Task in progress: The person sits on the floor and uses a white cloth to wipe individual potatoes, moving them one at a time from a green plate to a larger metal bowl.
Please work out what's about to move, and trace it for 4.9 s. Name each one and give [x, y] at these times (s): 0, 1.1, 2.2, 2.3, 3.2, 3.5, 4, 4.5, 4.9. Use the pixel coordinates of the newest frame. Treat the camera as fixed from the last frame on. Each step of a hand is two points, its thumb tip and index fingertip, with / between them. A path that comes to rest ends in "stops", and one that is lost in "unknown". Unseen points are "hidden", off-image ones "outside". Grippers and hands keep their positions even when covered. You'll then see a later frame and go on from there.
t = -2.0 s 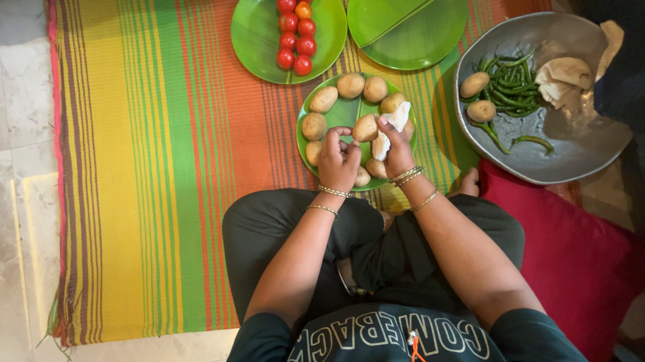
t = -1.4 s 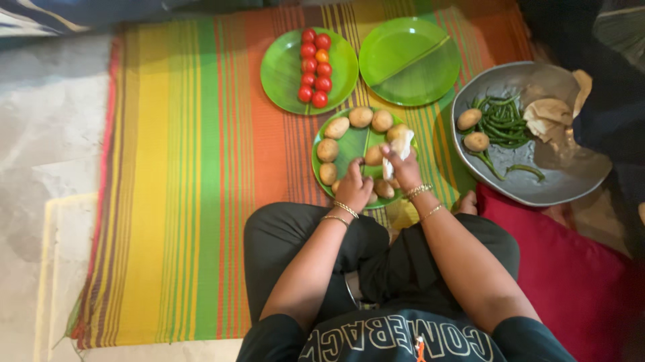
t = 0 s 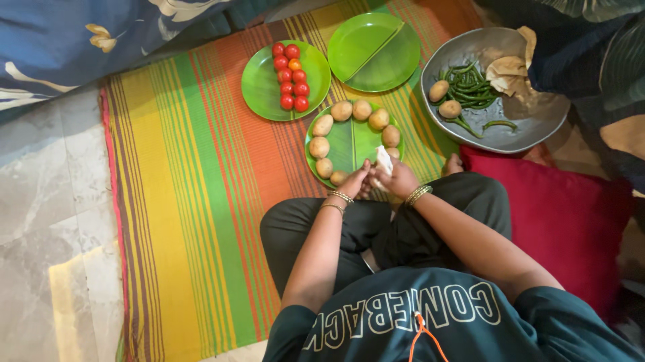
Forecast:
white cloth: [383, 163] [393, 133] [384, 133] [385, 133] [387, 133] [406, 121] [461, 91] [434, 105] [453, 92]
light brown potato: hidden [347, 138] [338, 137] [337, 134] [338, 127] stops
left hand: [367, 161]/[377, 170] [344, 135]/[350, 126] [334, 130]/[338, 126] [332, 128]/[338, 123] [347, 157]/[344, 146] [342, 158]/[341, 152] stops
right hand: [374, 172]/[380, 157] [384, 134]/[381, 135] [374, 135]/[373, 137] [374, 135]/[373, 137] [379, 136]/[377, 135] [397, 127]/[396, 124] [452, 103]/[457, 96] [437, 112]/[444, 101] [453, 105]/[463, 81]

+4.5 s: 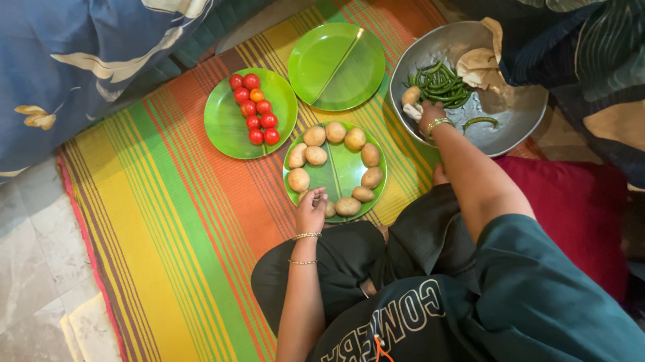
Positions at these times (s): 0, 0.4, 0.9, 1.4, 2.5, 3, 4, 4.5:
white cloth: [412, 112] [428, 105] [359, 195] [385, 183] [402, 222] [478, 266] outside [612, 359]
light brown potato: hidden hidden hidden hidden hidden [462, 253] outside [548, 340]
left hand: [326, 195]/[323, 189] [323, 195]/[321, 189] [322, 200]/[320, 194] [320, 223]/[309, 208] [343, 262]/[330, 261] [336, 261]/[330, 256] [346, 272]/[329, 261] [382, 308]/[359, 302]
right hand: [416, 118]/[422, 104] [431, 117]/[436, 91] [366, 191]/[353, 179] [393, 190]/[384, 170] [404, 229]/[405, 209] [463, 265]/[480, 253] outside [605, 354]/[548, 316]

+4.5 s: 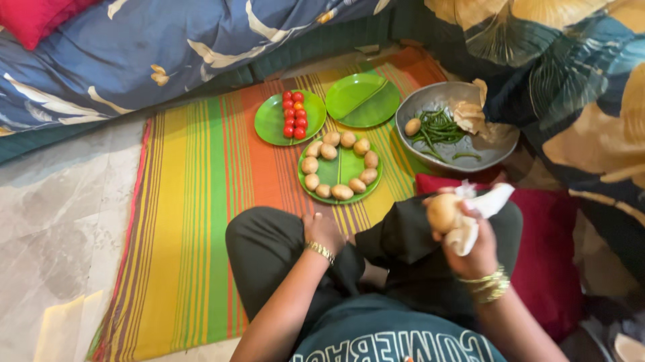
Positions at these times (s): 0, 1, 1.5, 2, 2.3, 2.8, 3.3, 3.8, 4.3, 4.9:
white cloth: [476, 213] [360, 151] [359, 129] [345, 124] [330, 135] [339, 133] [347, 129] [352, 146] [356, 159] [348, 167]
light brown potato: [443, 212] [349, 167] [332, 153] [335, 147] [328, 139] [330, 134] [336, 133] [347, 157] [347, 169] [348, 172]
left hand: [347, 236]/[331, 233] [347, 152]/[356, 164] [328, 144]/[333, 155] [334, 151]/[334, 141] [330, 146]/[334, 139] [326, 138]/[333, 133] [336, 136]/[337, 133] [343, 159]/[346, 166] [349, 174]/[345, 171] [343, 172]/[349, 173]
right hand: [468, 203]/[443, 191] [359, 158]/[353, 154] [351, 128]/[355, 128] [347, 116]/[355, 107] [326, 147]/[327, 123] [333, 137]/[329, 121] [347, 135]/[337, 125] [350, 150]/[350, 149] [352, 161]/[352, 161] [345, 176]/[346, 160]

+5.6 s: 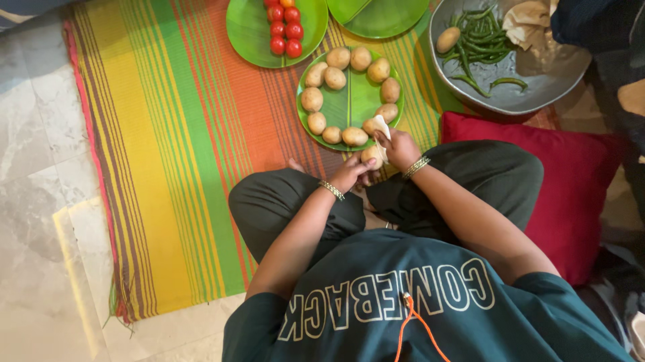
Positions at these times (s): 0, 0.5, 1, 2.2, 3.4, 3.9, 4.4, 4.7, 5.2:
white cloth: [381, 132] [394, 122] [374, 139] [367, 143] [376, 148] [378, 156] [380, 159] [378, 157] [376, 150]
light brown potato: [372, 157] [392, 156] [369, 148] [368, 162] [368, 160] [374, 165] [375, 173] [369, 163] [374, 163]
left hand: [372, 160]/[375, 158] [386, 153]/[393, 158] [359, 137]/[372, 150] [367, 149]/[367, 155] [366, 148]/[372, 163] [361, 152]/[372, 179] [373, 157]/[376, 180] [361, 153]/[367, 180] [381, 163]/[381, 168]
right hand: [376, 134]/[380, 135] [388, 128]/[387, 129] [366, 164]/[374, 133] [372, 148]/[370, 147] [379, 150]/[378, 142] [376, 159]/[376, 148] [384, 150]/[381, 152] [375, 161]/[373, 148] [387, 143]/[382, 146]

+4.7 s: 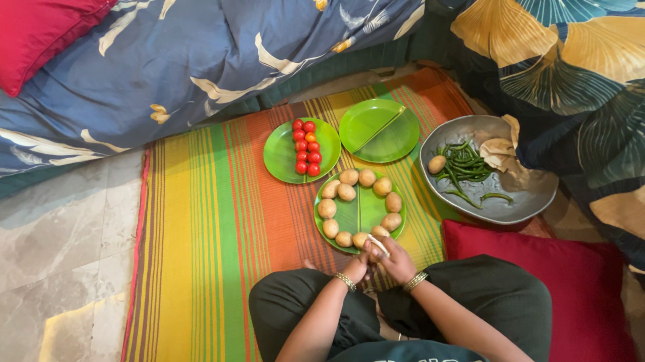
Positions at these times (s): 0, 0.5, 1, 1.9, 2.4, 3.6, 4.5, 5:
white cloth: [378, 245] [378, 240] [381, 268] hidden hidden hidden [370, 227] [363, 212]
light brown potato: [372, 251] [377, 252] [371, 260] [369, 251] hidden hidden [349, 224] [351, 209]
left hand: [365, 243]/[372, 269] [382, 251]/[385, 258] [366, 248]/[368, 269] [371, 242]/[374, 245] [345, 215]/[356, 215] [352, 216]/[357, 215] [335, 212]/[341, 211] [337, 216]/[332, 212]
right hand: [375, 248]/[374, 237] [386, 234]/[384, 237] [374, 247]/[367, 246] [371, 236]/[372, 239] [330, 235]/[336, 223] [330, 211]/[331, 211] [361, 207]/[357, 212] [347, 219]/[351, 200]

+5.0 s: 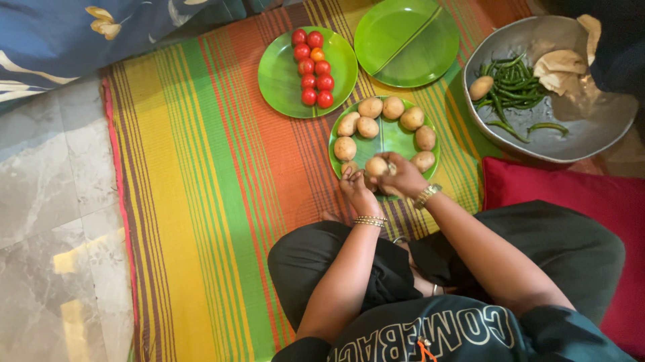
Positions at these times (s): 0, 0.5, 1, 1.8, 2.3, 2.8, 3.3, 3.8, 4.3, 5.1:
white cloth: [391, 171] hidden hidden [442, 111] [472, 112] [525, 122] [451, 179] [438, 189] [437, 198] [418, 184]
light brown potato: [377, 167] [363, 143] [362, 146] [359, 154] stops
light brown potato: [481, 87] [481, 87] [481, 87] [481, 87] [476, 86] [522, 90] [455, 154] [438, 165] [434, 173] [398, 191]
left hand: [357, 174]/[351, 168] [363, 172]/[360, 165] [362, 173]/[360, 166] [354, 176]/[355, 171] [359, 178]/[357, 171] [354, 175]/[355, 172] [440, 292]/[446, 274] [440, 283]/[433, 252] [461, 247]/[447, 215] [416, 202]/[392, 179]
right hand: [373, 180]/[376, 156] [354, 155]/[372, 132] [360, 158]/[372, 137] [446, 99]/[451, 92] [466, 87]/[491, 85] [540, 93]/[515, 89] [466, 145]/[450, 145] [447, 158]/[432, 159] [442, 163]/[424, 167] [418, 158]/[413, 161]

